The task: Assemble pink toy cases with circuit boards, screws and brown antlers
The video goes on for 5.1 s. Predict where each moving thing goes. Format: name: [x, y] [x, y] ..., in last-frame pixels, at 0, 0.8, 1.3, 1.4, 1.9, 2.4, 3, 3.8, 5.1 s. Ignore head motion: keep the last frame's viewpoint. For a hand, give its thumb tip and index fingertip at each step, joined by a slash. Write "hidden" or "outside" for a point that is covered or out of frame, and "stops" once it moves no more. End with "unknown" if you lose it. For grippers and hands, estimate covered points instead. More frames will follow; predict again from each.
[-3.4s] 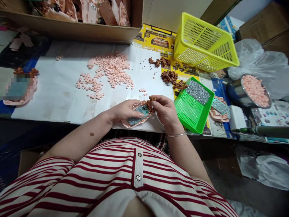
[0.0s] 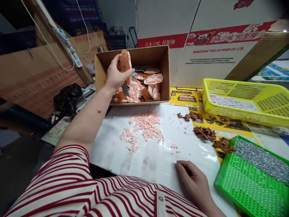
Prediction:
pink toy case shell: [126, 64] [176, 131] [167, 152] [168, 154] [170, 142] [169, 141] [158, 145] [161, 151] [175, 182]
circuit board with teal keypad: [126, 89] [173, 154] [179, 178] [180, 183] [178, 167] [176, 179] [180, 185] [169, 186] [189, 206]
small round black speaker: hidden hidden hidden hidden [173, 178] hidden hidden [183, 175] [181, 167]
left hand: [135, 71]/[122, 50] [189, 135]/[163, 110] [176, 180]/[172, 138] [185, 187]/[175, 137] [176, 155]/[169, 116] [155, 141]/[174, 120] [136, 145]/[170, 124] [144, 141]/[171, 140] [175, 172]/[186, 171]
right hand: [177, 164]/[176, 165] [188, 140]/[176, 134] [179, 153]/[167, 148] [180, 155]/[167, 151] [188, 174]/[167, 162] [185, 203]/[165, 179] [196, 204]/[174, 173] [191, 178]/[182, 167] [183, 174]/[183, 168]

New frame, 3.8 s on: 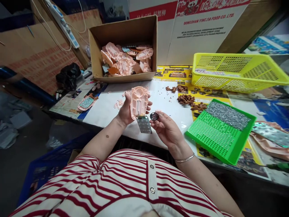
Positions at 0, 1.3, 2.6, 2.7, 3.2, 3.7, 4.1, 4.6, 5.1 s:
pink toy case shell: [139, 102] [148, 122] [145, 123] [146, 124] [148, 126] [139, 117] [139, 133] [141, 140] [144, 138]
circuit board with teal keypad: [144, 125] [156, 134] [152, 137] [152, 137] [158, 139] [147, 132] [154, 131] [155, 119] [159, 120]
small round black speaker: [154, 116] [153, 112] [152, 114] [152, 114] [154, 116] [139, 109] [143, 123] [145, 128] [148, 128]
left hand: [124, 90]/[149, 97] [146, 111]/[159, 118] [142, 112]/[158, 112] [142, 113]/[158, 116] [148, 114]/[160, 118] [142, 108]/[142, 108] [145, 119]/[147, 124] [151, 133]/[152, 130] [151, 131]/[151, 129]
right hand: [158, 115]/[155, 114] [155, 117]/[154, 111] [154, 117]/[153, 113] [154, 117]/[152, 114] [153, 118]/[155, 113] [150, 137]/[151, 117] [153, 137]/[153, 126] [157, 117]/[159, 124] [159, 120]/[166, 121]

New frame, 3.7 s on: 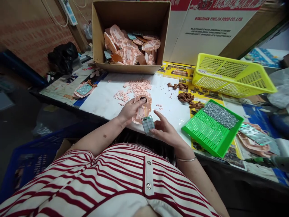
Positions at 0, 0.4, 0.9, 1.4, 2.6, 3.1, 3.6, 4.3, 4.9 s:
pink toy case shell: [142, 108] [140, 124] [142, 130] [145, 129] [146, 129] [144, 127] [144, 127] [147, 127] [146, 122]
circuit board with teal keypad: [148, 124] [157, 123] [159, 111] [162, 112] [164, 119] [165, 117] [165, 116] [161, 115] [149, 123]
small round black speaker: [143, 100] [145, 115] [148, 119] [150, 120] [151, 120] [149, 118] [151, 119] [149, 116] [147, 112]
left hand: [147, 100]/[145, 100] [149, 111]/[149, 116] [154, 124]/[153, 122] [153, 123]/[152, 121] [152, 125]/[152, 124] [149, 123]/[150, 123] [150, 124]/[152, 123] [150, 121]/[149, 120] [150, 118]/[148, 117]
right hand: [151, 128]/[152, 110] [156, 127]/[157, 118] [161, 109]/[161, 117] [162, 113]/[168, 115] [162, 117]/[165, 112] [165, 113]/[164, 110] [167, 111]/[165, 109] [161, 117]/[161, 113] [153, 129]/[147, 124]

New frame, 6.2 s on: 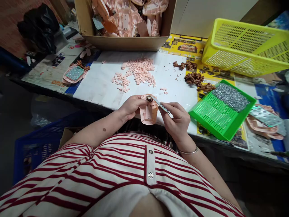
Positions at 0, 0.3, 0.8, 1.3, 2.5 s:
pink toy case shell: [149, 110] [148, 110] [149, 110] [148, 110] [160, 110]
circuit board with teal keypad: [163, 108] [154, 108] [152, 109] [148, 111] [160, 109]
left hand: [151, 104]/[152, 102] [152, 103]/[150, 102] [148, 100]/[150, 101] [153, 105]/[152, 103] [169, 111]/[168, 101]
right hand: [162, 109]/[158, 103] [159, 114]/[154, 105] [155, 118]/[152, 107] [143, 123]/[153, 101] [156, 118]/[167, 99]

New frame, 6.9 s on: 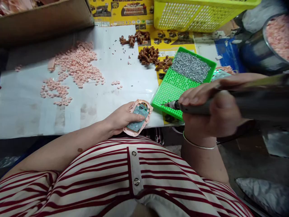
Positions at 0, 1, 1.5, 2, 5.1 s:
pink toy case shell: [138, 118] [138, 121] [138, 121] [138, 119] [127, 108]
circuit board with teal keypad: [139, 117] [139, 121] [139, 120] [138, 119] [127, 108]
grey electric screwdriver: [235, 104] [194, 108] [196, 105] [254, 102] [223, 159]
left hand: [149, 120]/[148, 110] [148, 123]/[148, 113] [147, 122]/[146, 114] [147, 121]/[147, 113] [134, 109]/[136, 96]
right hand: [207, 92]/[179, 95] [181, 103]/[168, 104] [157, 101]/[167, 93] [219, 85]/[225, 79] [254, 147]/[257, 121]

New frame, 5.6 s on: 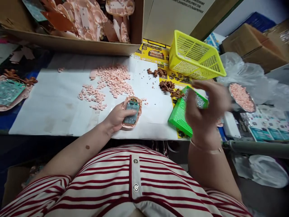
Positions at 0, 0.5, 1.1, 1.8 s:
brown toy antler: hidden [165, 88] [144, 98] [142, 98]
left hand: [140, 111]/[138, 104] [139, 111]/[138, 103] [142, 119]/[143, 111] [142, 118]/[142, 111]
right hand: [178, 89]/[177, 82] [163, 92]/[166, 93] [146, 105]/[147, 104] [144, 104]/[145, 103]

